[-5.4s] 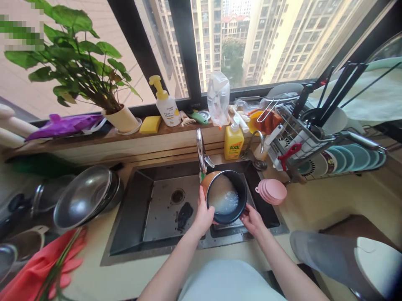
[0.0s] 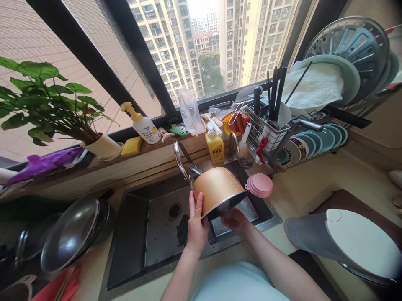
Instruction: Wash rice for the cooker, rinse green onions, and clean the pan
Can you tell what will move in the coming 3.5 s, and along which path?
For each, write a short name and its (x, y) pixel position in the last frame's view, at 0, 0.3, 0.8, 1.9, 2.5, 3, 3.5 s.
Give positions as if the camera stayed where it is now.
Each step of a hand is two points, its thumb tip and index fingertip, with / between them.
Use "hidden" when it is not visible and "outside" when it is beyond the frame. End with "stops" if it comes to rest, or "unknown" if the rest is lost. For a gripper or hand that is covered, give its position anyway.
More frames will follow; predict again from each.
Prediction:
gold rice cooker inner pot with dark interior: (219, 193) (219, 193) (220, 194) (221, 195) (221, 197) (217, 198) (207, 214)
left hand: (204, 212)/(201, 193) (203, 212)/(200, 193) (202, 215)/(201, 195) (202, 215)/(202, 198) (202, 215)/(202, 199) (199, 211)/(194, 195) (199, 233)/(182, 217)

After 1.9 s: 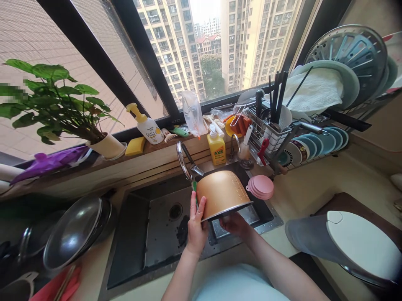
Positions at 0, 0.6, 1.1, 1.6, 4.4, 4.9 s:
gold rice cooker inner pot with dark interior: (222, 196) (223, 198) (219, 199) (208, 214) (229, 235) (229, 237)
translucent water pitcher with white lid: (342, 241) (342, 241) (342, 241) (342, 241) (296, 264) (290, 248)
left hand: (204, 215)/(204, 198) (203, 215)/(204, 199) (200, 211)/(196, 195) (200, 233)/(184, 216) (216, 236)/(206, 214) unknown

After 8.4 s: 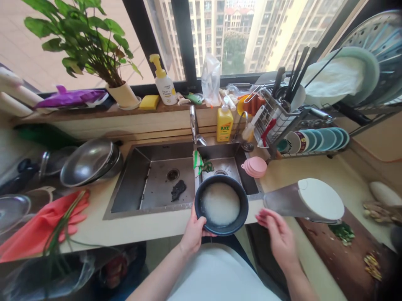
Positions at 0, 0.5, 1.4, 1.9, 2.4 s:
gold rice cooker inner pot with dark interior: (221, 205) (215, 213) (215, 212) (215, 212) (217, 210)
left hand: (207, 220)/(195, 200) (196, 227)/(192, 212) (185, 227)/(187, 225) (191, 215)/(191, 209) (203, 223)/(203, 218)
right hand: (267, 219)/(261, 212) (212, 208)/(210, 197) (210, 218)/(204, 213) (227, 212)/(221, 214) (245, 187)/(241, 186)

